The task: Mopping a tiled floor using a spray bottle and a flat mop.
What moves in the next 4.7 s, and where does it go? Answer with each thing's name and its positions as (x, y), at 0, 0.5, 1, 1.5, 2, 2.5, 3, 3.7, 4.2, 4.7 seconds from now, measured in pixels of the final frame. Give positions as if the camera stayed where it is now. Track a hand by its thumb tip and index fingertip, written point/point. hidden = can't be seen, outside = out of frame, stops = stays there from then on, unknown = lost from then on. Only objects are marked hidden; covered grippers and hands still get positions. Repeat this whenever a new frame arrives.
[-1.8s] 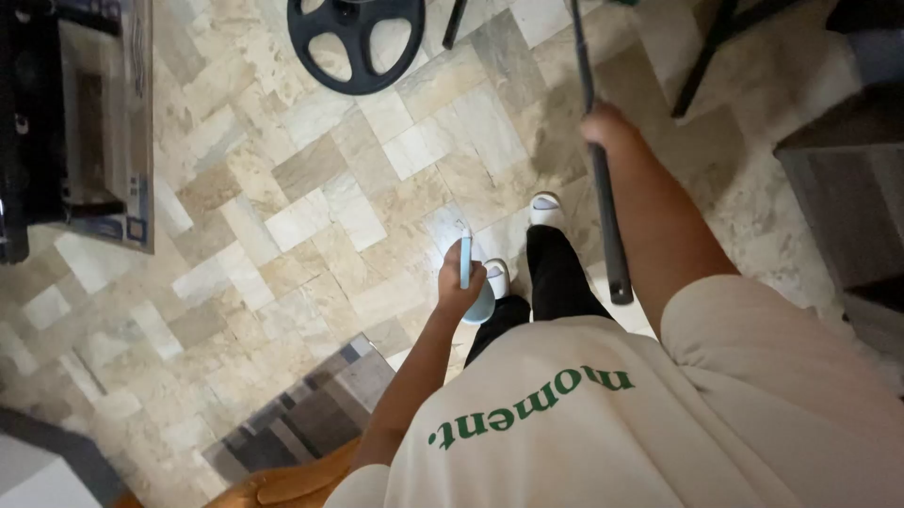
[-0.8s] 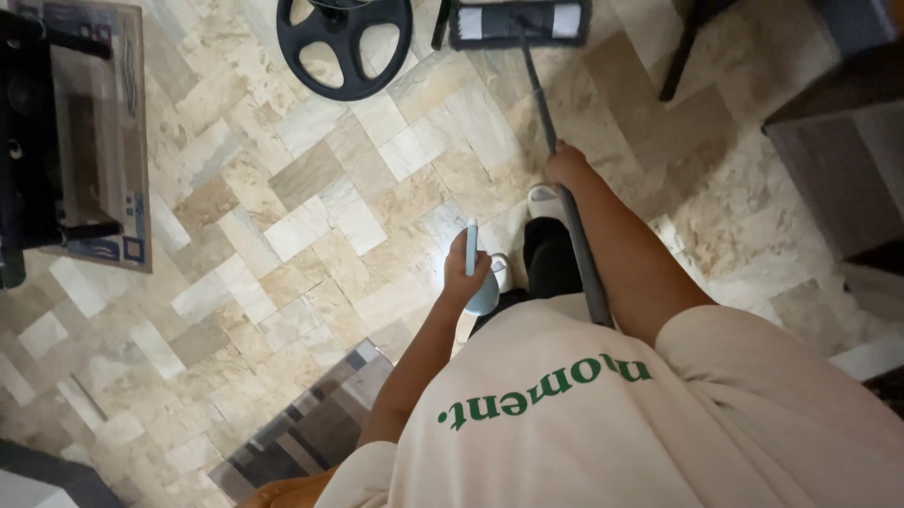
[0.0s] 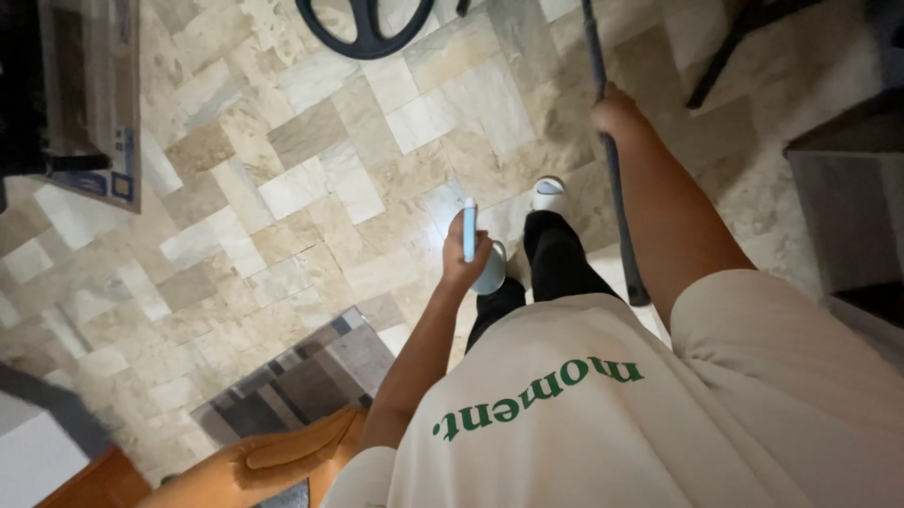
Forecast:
light blue spray bottle: (480, 255) (466, 296) (479, 307) (489, 270) (546, 209) (510, 253) (462, 308) (493, 368) (510, 420) (478, 444)
flat mop with gray handle: (600, 87) (569, 176) (586, 238) (632, 152) (689, 74) (653, 136) (593, 249) (594, 331) (598, 388) (583, 407)
left hand: (486, 240)/(470, 210) (478, 281)/(470, 249) (503, 296)/(503, 259) (508, 257)/(503, 220) (556, 194)/(559, 155) (526, 239)/(527, 202) (486, 301)/(490, 263) (516, 361)/(516, 326) (533, 406)/(535, 389) (501, 430)/(499, 420)
right hand: (604, 107)/(597, 97) (570, 231)/(583, 216) (582, 300)/(592, 287) (615, 195)/(616, 191) (683, 92)/(684, 86) (644, 169)/(645, 165) (578, 306)/(586, 293) (586, 393)/(594, 376) (597, 454)/(602, 435) (580, 470)/(586, 452)

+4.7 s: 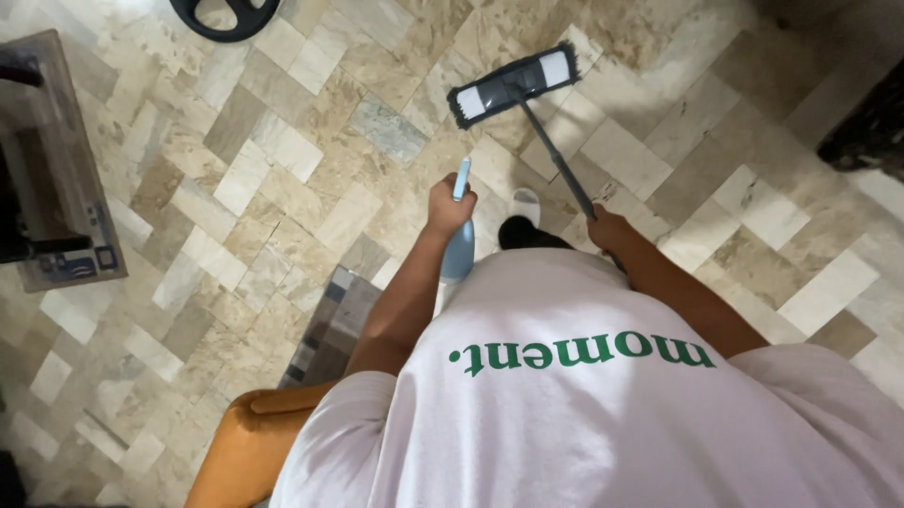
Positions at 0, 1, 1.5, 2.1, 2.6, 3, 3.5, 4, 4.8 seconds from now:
light blue spray bottle: (459, 229) (441, 321) (450, 328) (460, 342) (473, 345) (472, 346) (458, 326) (437, 316) (438, 292)
flat mop with gray handle: (552, 151) (546, 230) (555, 228) (565, 223) (571, 217) (571, 217) (571, 217) (567, 218) (562, 229)
left hand: (472, 195)/(467, 190) (451, 303)/(451, 285) (455, 312)/(450, 298) (459, 322)/(451, 316) (480, 335)/(463, 319) (476, 336)/(459, 316) (475, 312)/(464, 291) (475, 293)/(463, 274) (489, 279)/(474, 256)
right hand: (586, 218)/(590, 209) (567, 277)/(575, 264) (582, 275)/(586, 263) (596, 262)/(598, 256) (603, 254)/(606, 249) (603, 253)/(606, 249) (601, 251)/(607, 242) (596, 252)/(603, 247) (587, 270)/(594, 263)

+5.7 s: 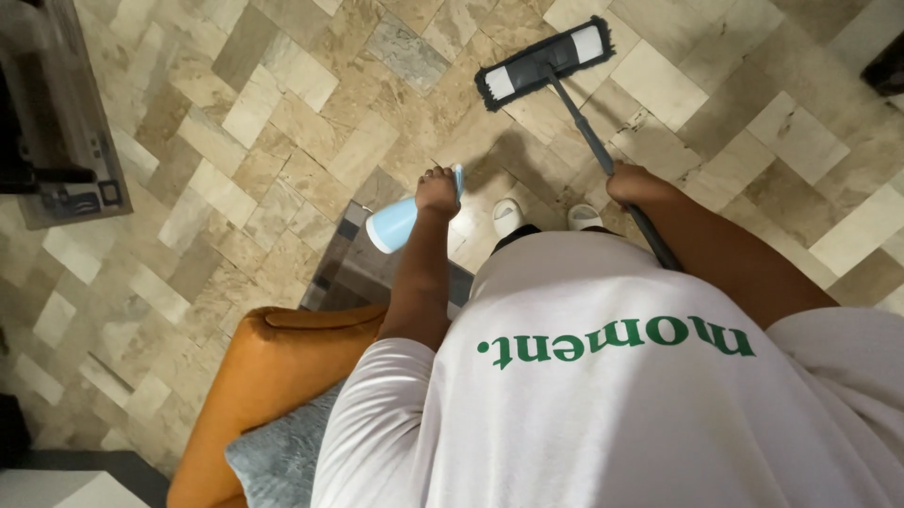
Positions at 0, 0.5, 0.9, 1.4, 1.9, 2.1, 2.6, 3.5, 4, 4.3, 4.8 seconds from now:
light blue spray bottle: (407, 214) (418, 204) (475, 137) (531, 76) (502, 64) (464, 35) (419, 43) (532, 58) (560, 70) (526, 43) outside
flat mop with gray handle: (590, 137) (565, 109) (569, 54) (566, 10) outside outside outside outside outside outside outside
left hand: (454, 195)/(444, 176) (459, 183)/(445, 168) (471, 110)/(454, 90) (492, 49)/(489, 41) (451, 33)/(472, 32) (442, 1)/outside (404, 9)/(389, 1) (524, 14)/(513, 1) (561, 28)/(545, 20) (520, 7)/outside outside
right hand: (614, 181)/(622, 167) (582, 160)/(595, 150) (605, 96)/(604, 91) (611, 46)/(610, 44) outside outside outside (618, 45)/(620, 43) (644, 59)/(648, 51) (615, 5)/(620, 2) outside

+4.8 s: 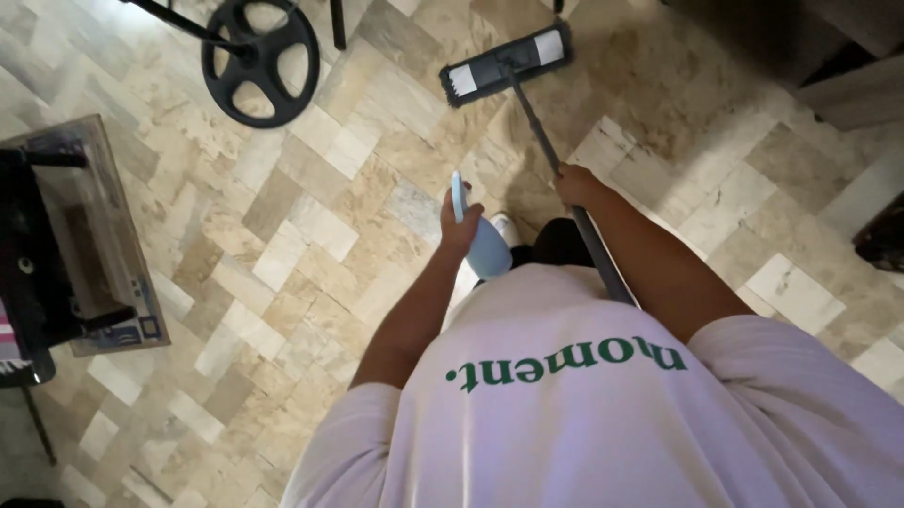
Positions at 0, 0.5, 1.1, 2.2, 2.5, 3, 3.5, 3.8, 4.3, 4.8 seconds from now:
light blue spray bottle: (479, 237) (465, 213) (482, 124) (460, 229) (482, 242) (553, 272) (607, 304) (611, 308) (609, 301) (571, 273)
flat mop with gray handle: (545, 144) (521, 65) outside (532, 129) (549, 156) (612, 217) (680, 268) (683, 271) (679, 266) (678, 265)
left hand: (481, 206)/(468, 184) (470, 187)/(456, 166) (471, 88)/(452, 73) (453, 197)/(441, 180) (478, 207)/(467, 189) (566, 241)/(557, 217) (599, 273)/(599, 260) (593, 275)/(598, 260) (601, 267)/(592, 257) (585, 254)/(583, 239)
right hand: (555, 180)/(559, 172) (530, 99)/(537, 96) outside (545, 176)/(557, 164) (564, 197)/(571, 187) (625, 262)/(626, 253) (684, 324)/(686, 310) (691, 327)/(693, 315) (690, 320)/(689, 310) (685, 319)/(684, 309)

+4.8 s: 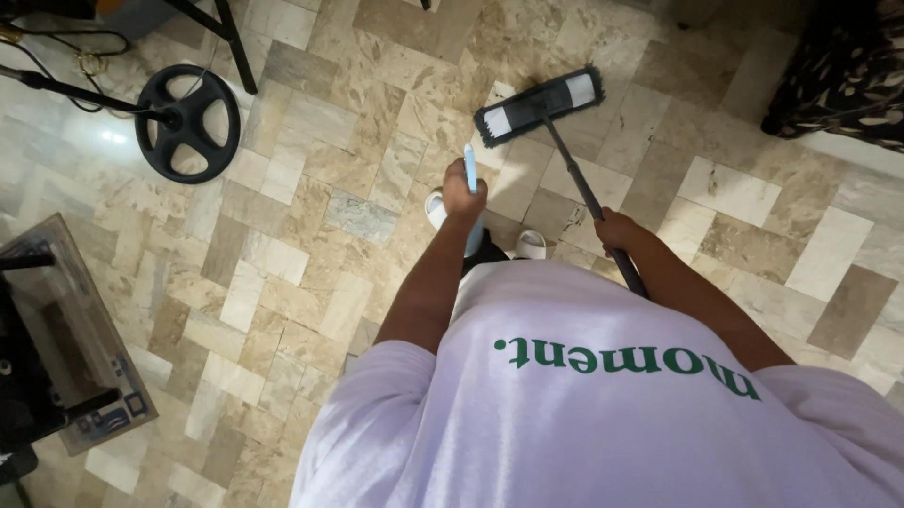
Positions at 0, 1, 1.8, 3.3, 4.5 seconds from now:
light blue spray bottle: (472, 203) (460, 169) (464, 182) (485, 201) (491, 285)
flat mop with gray handle: (576, 174) (575, 172) (572, 168) (576, 172) (574, 214)
left hand: (477, 180)/(472, 168) (468, 153)/(460, 136) (469, 149)/(463, 143) (491, 181)/(479, 167) (492, 268)/(486, 257)
right hand: (597, 220)/(600, 216) (597, 217)/(600, 214) (595, 217)/(599, 213) (602, 221)/(606, 217) (596, 274)/(603, 263)

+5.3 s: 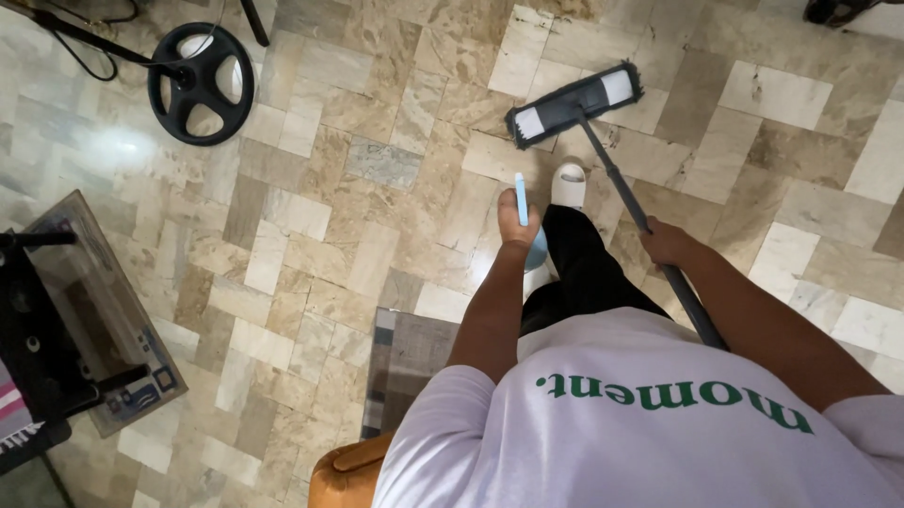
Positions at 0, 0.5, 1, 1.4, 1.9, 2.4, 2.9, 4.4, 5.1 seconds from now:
light blue spray bottle: (530, 229) (529, 205) (503, 139) (483, 87) outside outside outside outside outside
flat mop with gray handle: (616, 176) (601, 148) (575, 76) (552, 21) outside outside outside outside outside
left hand: (530, 206)/(525, 199) (533, 185)/(519, 161) (504, 119)/(486, 96) (479, 65)/(460, 41) outside outside outside outside outside
right hand: (642, 235)/(648, 224) (630, 201)/(635, 193) (593, 106)/(592, 105) (565, 54)/(568, 54) outside outside outside outside outside

